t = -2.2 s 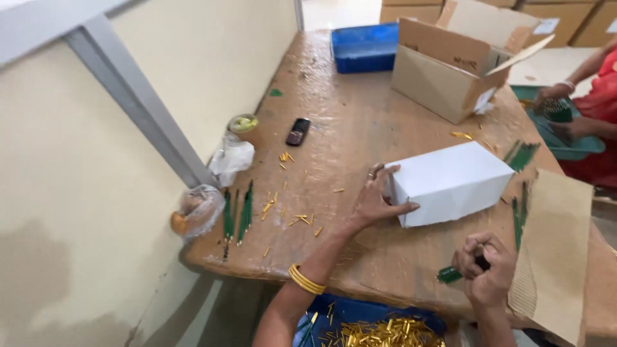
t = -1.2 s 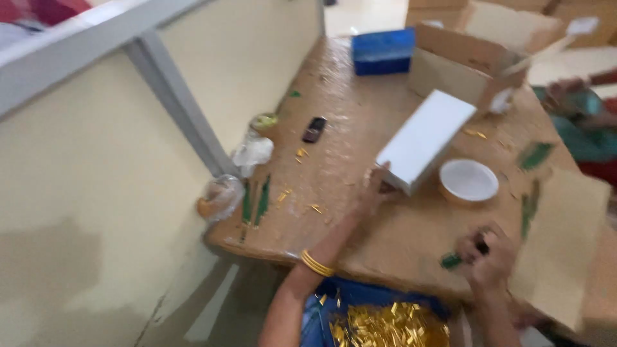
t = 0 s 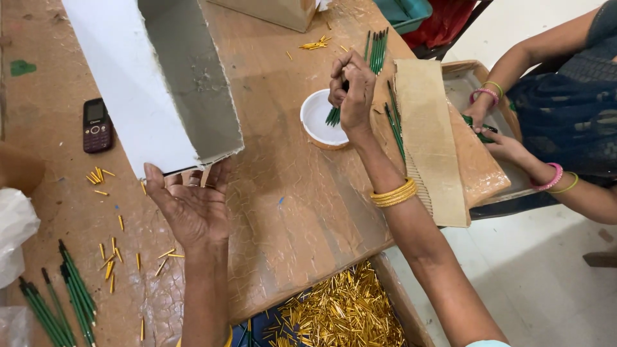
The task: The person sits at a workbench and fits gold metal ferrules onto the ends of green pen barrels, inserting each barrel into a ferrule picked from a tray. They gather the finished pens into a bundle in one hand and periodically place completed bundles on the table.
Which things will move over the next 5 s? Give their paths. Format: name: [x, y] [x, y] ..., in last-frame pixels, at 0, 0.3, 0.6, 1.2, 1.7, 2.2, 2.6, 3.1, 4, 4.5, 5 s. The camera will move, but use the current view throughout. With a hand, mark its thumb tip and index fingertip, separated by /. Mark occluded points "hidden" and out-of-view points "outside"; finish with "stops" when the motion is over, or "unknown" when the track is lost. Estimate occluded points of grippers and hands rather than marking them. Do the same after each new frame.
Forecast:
white cardboard box: [154, 72] [164, 72] [172, 72] [314, 114] [209, 256] stops
bundle of green pen barrels: [336, 111] [336, 111] [338, 115] [409, 123] [432, 144] [440, 145] [444, 188] [293, 334] outside outside outside
gold ferrule: [189, 256] [189, 256] [189, 256] [189, 256] [189, 256] [189, 256] [189, 256] [189, 256] [239, 273] [266, 282] [289, 309]
left hand: [144, 174]/[172, 146] [150, 172]/[178, 146] [155, 171]/[181, 147] [256, 167]/[233, 146] [342, 193]/[309, 154] [417, 231]/[422, 201] [418, 237]/[412, 207] outside outside/[277, 345] outside/[273, 346] outside
right hand: [350, 69]/[338, 75] [347, 67]/[336, 75] [347, 68]/[337, 77] [457, 76]/[437, 79] [463, 104]/[445, 111] [464, 125]/[450, 126] [493, 178]/[471, 177] outside [205, 234]/[202, 224] [271, 276]/[266, 276] [293, 291]/[292, 294]

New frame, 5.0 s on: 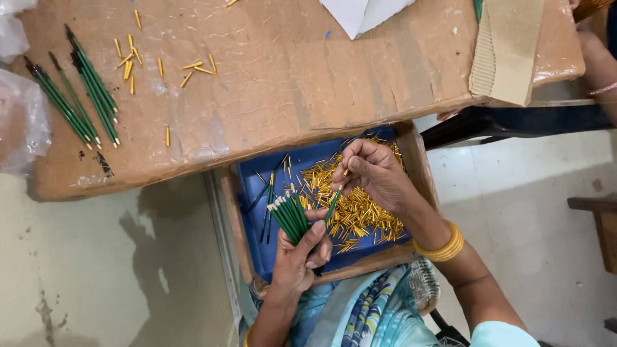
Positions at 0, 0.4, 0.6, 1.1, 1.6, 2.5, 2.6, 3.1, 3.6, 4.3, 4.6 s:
bundle of green pen barrels: [291, 220] [293, 222] [294, 223] [304, 207] [297, 209] [290, 218] [293, 228] [279, 232] [271, 230] [279, 225] [278, 226]
gold ferrule: [345, 173] [345, 183] [344, 189] [346, 186] [336, 170] hidden hidden hidden hidden hidden hidden
gold ferrule: [204, 70] [204, 70] [204, 70] [204, 70] [204, 70] [204, 70] [204, 70] [204, 70] [257, 115] [333, 178] [332, 185]
left hand: [318, 227]/[324, 213] [319, 226]/[329, 214] [324, 226]/[330, 213] [323, 217]/[331, 204] [323, 211]/[325, 198] [312, 216]/[323, 214] [297, 221]/[304, 214] [291, 235]/[295, 226] [286, 230]/[286, 218] [306, 225]/[317, 211] [308, 227]/[318, 212]
right hand: [355, 156]/[350, 161] [354, 165]/[349, 168] [350, 175]/[347, 178] [345, 174]/[344, 175] [337, 173]/[338, 174] [341, 169]/[345, 171] [341, 171]/[344, 173] [223, 92]/[226, 83] [230, 61]/[229, 52] [341, 159]/[338, 159] [340, 165]/[338, 166]

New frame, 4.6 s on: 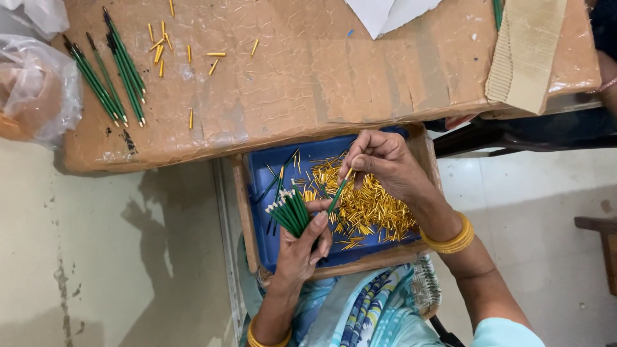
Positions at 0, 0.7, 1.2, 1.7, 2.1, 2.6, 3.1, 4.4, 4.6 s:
bundle of green pen barrels: [291, 214] [295, 209] [311, 217] [291, 210] [293, 218] [288, 227] [274, 214] [298, 215] [320, 222]
gold ferrule: [216, 54] [216, 54] [216, 54] [216, 54] [216, 54] [216, 54] hidden [341, 171] hidden
green pen barrel: hidden hidden hidden hidden hidden hidden [301, 199] [333, 189] [339, 184]
left hand: [321, 216]/[331, 203] [327, 206]/[327, 193] [329, 207]/[327, 194] [317, 210]/[324, 199] [298, 210]/[304, 198] [298, 230]/[304, 224] [298, 218]/[297, 200] [328, 210]/[329, 194] [334, 207]/[333, 189]
right hand: [357, 156]/[354, 157] [341, 158]/[345, 161] [337, 165]/[341, 165] [340, 166]/[338, 166] [340, 166]/[340, 168] [238, 76]/[232, 66] [269, 86]/[268, 85] [346, 165]/[349, 166] [347, 163]/[352, 164]

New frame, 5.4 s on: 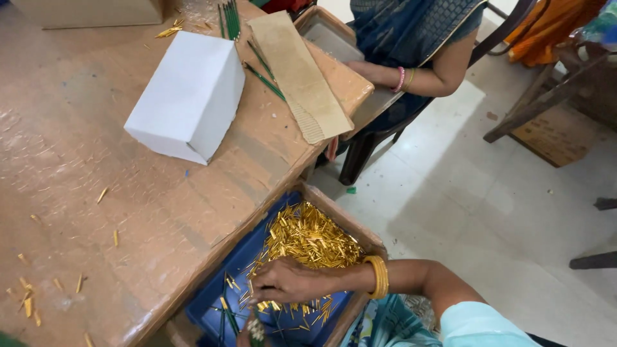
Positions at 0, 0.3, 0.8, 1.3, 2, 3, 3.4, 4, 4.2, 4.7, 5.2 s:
bundle of green pen barrels: [255, 332] [255, 333] [252, 338] [232, 328] [219, 332] outside outside outside outside outside outside
gold ferrule: [116, 238] [116, 238] [174, 253] [228, 267] [248, 271] [229, 300] [223, 290] hidden hidden hidden hidden
green pen barrel: hidden hidden hidden [250, 298] [243, 299] [225, 319] [217, 328] outside outside outside [199, 330]
left hand: [260, 320]/[250, 305] [263, 329]/[264, 322] [265, 335]/[267, 321] [257, 321]/[252, 307] [251, 320]/[243, 309] outside outside/[218, 336] outside outside outside outside/[200, 339]
right hand: [255, 299]/[264, 295] [240, 285]/[242, 280] [117, 237]/[90, 240] [231, 258]/[228, 258] [250, 259]/[250, 261] [231, 285]/[230, 281] [223, 273]/[224, 273] [192, 297]/[192, 295] [169, 333]/[165, 325] [185, 314]/[176, 313] [226, 290]/[221, 281]

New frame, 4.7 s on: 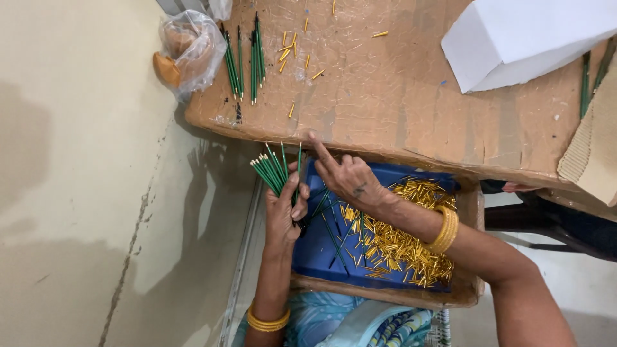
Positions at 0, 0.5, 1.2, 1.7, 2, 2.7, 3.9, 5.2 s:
bundle of green pen barrels: [274, 173] [311, 191] [347, 210] [343, 214] [346, 212] [362, 223] [328, 224] [292, 182]
green pen barrel: [299, 162] [345, 185] [386, 215] [382, 211] [381, 212] [378, 210] hidden hidden
left hand: [294, 176]/[297, 165] [332, 202]/[338, 191] [369, 223]/[379, 218] [369, 225]/[374, 217] [373, 223]/[376, 216] [369, 225]/[373, 208] [347, 237]/[345, 222] [312, 181]/[314, 168]
right hand: [332, 166]/[329, 160] [381, 185]/[383, 176] [415, 183]/[410, 187] [402, 191]/[405, 193] [396, 188]/[399, 190] [392, 186]/[394, 189] [369, 142]/[370, 136] [337, 185]/[333, 178]

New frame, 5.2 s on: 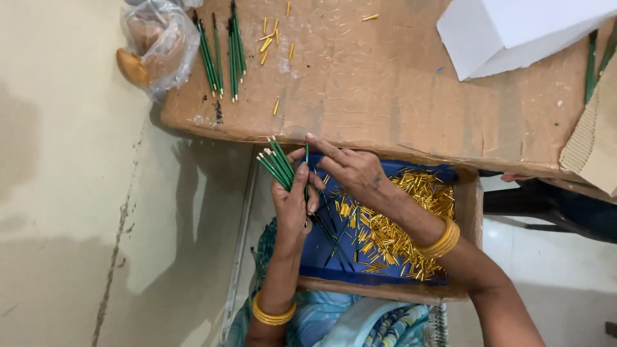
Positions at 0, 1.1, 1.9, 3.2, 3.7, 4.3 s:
bundle of green pen barrels: [281, 167] [339, 201] [344, 209] [323, 221] [312, 215] [338, 211]
gold ferrule: hidden [396, 181] [404, 198] hidden hidden hidden
gold ferrule: [276, 107] [276, 107] [276, 107] [276, 107] [332, 148] [391, 191]
green pen barrel: [307, 169] [377, 205] [385, 216] hidden hidden hidden
left hand: [302, 165]/[304, 151] [361, 213]/[369, 204] [370, 224]/[375, 219] [332, 228]/[336, 226] [324, 225]/[330, 217] [359, 224]/[367, 214]
right hand: [329, 169]/[324, 161] [407, 171]/[407, 174] [406, 187]/[404, 190] [370, 153]/[375, 147] [277, 119]/[276, 108] [404, 178]/[402, 180]

